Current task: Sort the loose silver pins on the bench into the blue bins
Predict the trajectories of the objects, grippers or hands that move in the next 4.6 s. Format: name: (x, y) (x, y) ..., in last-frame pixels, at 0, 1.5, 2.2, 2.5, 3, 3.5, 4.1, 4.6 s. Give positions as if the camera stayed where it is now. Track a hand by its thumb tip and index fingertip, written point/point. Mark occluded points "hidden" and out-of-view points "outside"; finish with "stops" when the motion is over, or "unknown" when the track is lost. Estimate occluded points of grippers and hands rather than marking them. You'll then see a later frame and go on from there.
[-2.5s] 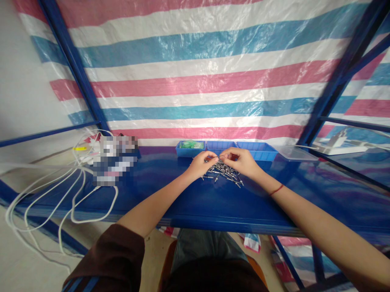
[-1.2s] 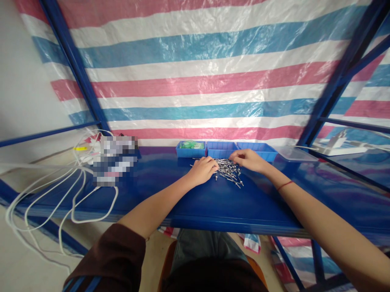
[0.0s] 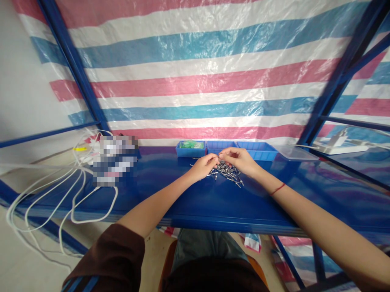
silver pin: hidden hidden (218, 161) (218, 159) (219, 158) (217, 156) (236, 143) hidden
left hand: (218, 159)/(219, 162) (223, 176)/(222, 176) (216, 161)/(218, 164) (218, 161)/(219, 165) (220, 163)/(220, 166) (219, 160)/(217, 159) (221, 169)/(222, 163) (218, 171)/(219, 172)
right hand: (220, 157)/(219, 157) (245, 145)/(244, 149) (221, 166)/(218, 163) (220, 162)/(219, 161) (220, 158)/(219, 159) (220, 157)/(218, 157) (235, 146)/(236, 150) (248, 143)/(245, 148)

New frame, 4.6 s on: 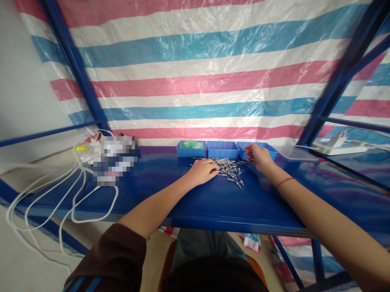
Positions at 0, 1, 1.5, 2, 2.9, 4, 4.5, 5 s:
left hand: (218, 172)/(219, 172) (214, 162)/(216, 162) (218, 162)/(220, 161) (217, 159)/(216, 158) (228, 181)/(229, 181) (215, 157)/(217, 160) (220, 159)/(222, 160) (220, 159)/(222, 158)
right hand: (248, 144)/(245, 149) (221, 165)/(218, 165) (220, 157)/(220, 158) (221, 157)/(220, 157) (239, 144)/(239, 150) (221, 162)/(216, 159) (221, 158)/(218, 158) (220, 158)/(219, 157)

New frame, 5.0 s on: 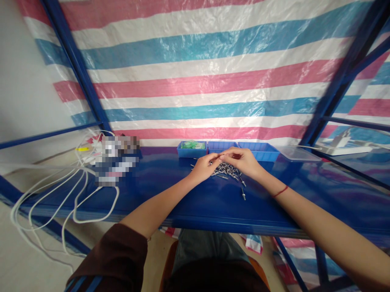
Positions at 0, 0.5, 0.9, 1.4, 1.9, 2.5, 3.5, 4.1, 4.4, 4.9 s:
silver pin: (220, 157) (236, 145) hidden hidden hidden hidden hidden hidden hidden hidden
silver pin: (243, 194) (243, 194) (243, 194) (243, 194) (237, 190) (221, 159) (222, 157) (228, 152) hidden hidden
left hand: (222, 160)/(223, 159) (226, 167)/(228, 164) (231, 188)/(229, 186) (238, 194)/(245, 193) (236, 187)/(234, 189) (220, 161)/(221, 163) (221, 157)/(221, 156) (221, 161)/(222, 159) (221, 166)/(223, 163) (225, 179)/(226, 179)
right hand: (222, 158)/(220, 157) (235, 147)/(235, 153) (260, 141)/(256, 147) (246, 144)/(244, 150) (237, 147)/(238, 155) (224, 160)/(223, 161) (223, 161)/(221, 162) (226, 153)/(228, 156) (257, 140)/(257, 139) (236, 163)/(232, 165)

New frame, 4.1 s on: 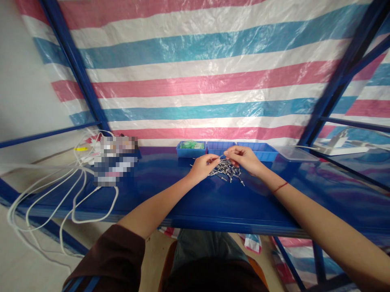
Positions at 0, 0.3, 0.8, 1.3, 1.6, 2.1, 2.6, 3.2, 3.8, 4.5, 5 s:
silver pin: hidden hidden hidden (222, 162) (220, 159) (221, 157) (223, 154) hidden hidden hidden hidden
left hand: (220, 161)/(220, 159) (220, 166)/(222, 163) (224, 179)/(225, 179) (221, 164)/(222, 164) (220, 159)/(219, 157) (220, 157)/(219, 156) (219, 158)/(219, 157) (225, 179)/(227, 169) (221, 175)/(219, 163) stops
right hand: (225, 153)/(227, 156) (255, 140)/(255, 139) (235, 163)/(231, 165) (224, 162)/(224, 169) (223, 163)/(221, 166) (221, 162)/(218, 165) (224, 157)/(224, 156) (258, 145)/(261, 143) (231, 175)/(227, 167) (229, 163)/(227, 165) (228, 160)/(226, 162)

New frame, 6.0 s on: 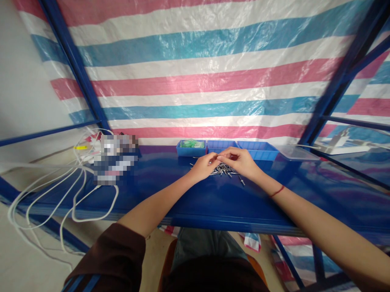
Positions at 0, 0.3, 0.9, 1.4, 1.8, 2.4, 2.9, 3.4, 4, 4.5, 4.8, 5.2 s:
silver pin: hidden hidden hidden hidden (218, 157) (220, 157) (222, 148) hidden hidden hidden hidden hidden
left hand: (221, 160)/(221, 160) (219, 156)/(217, 156) (225, 177)/(226, 176) (219, 165)/(222, 165) (213, 156)/(217, 155) (222, 161)/(223, 162) (220, 159)/(219, 153) (224, 176)/(226, 175) (226, 176)/(225, 177) (216, 156)/(219, 156) (217, 156)/(219, 157) (220, 158)/(222, 160)
right hand: (219, 158)/(219, 158) (222, 155)/(220, 156) (255, 142)/(251, 146) (230, 158)/(226, 159) (222, 161)/(222, 164) (221, 155)/(221, 156) (227, 150)/(226, 153) (257, 142)/(255, 152) (232, 151)/(232, 157) (220, 160)/(217, 161) (222, 156)/(220, 156) (221, 155)/(220, 155)

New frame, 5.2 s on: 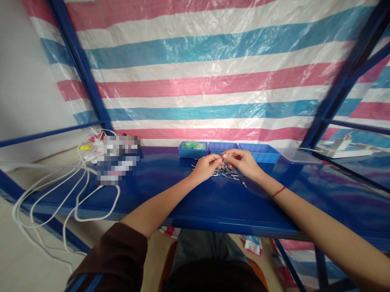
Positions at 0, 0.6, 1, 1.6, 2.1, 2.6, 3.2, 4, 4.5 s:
silver pin: (222, 157) (221, 155) (240, 143) hidden hidden hidden hidden hidden hidden
left hand: (222, 160)/(224, 162) (220, 158)/(220, 156) (224, 170)/(224, 163) (222, 165)/(222, 167) (221, 159)/(222, 162) (218, 155)/(219, 156) (219, 157)/(220, 156) (223, 173)/(223, 175) (221, 161)/(222, 163)
right hand: (223, 157)/(223, 157) (224, 156)/(221, 155) (241, 146)/(242, 153) (240, 150)/(237, 153) (224, 159)/(223, 157) (222, 160)/(222, 161) (224, 157)/(225, 155) (255, 146)/(254, 144) (223, 163)/(221, 162)

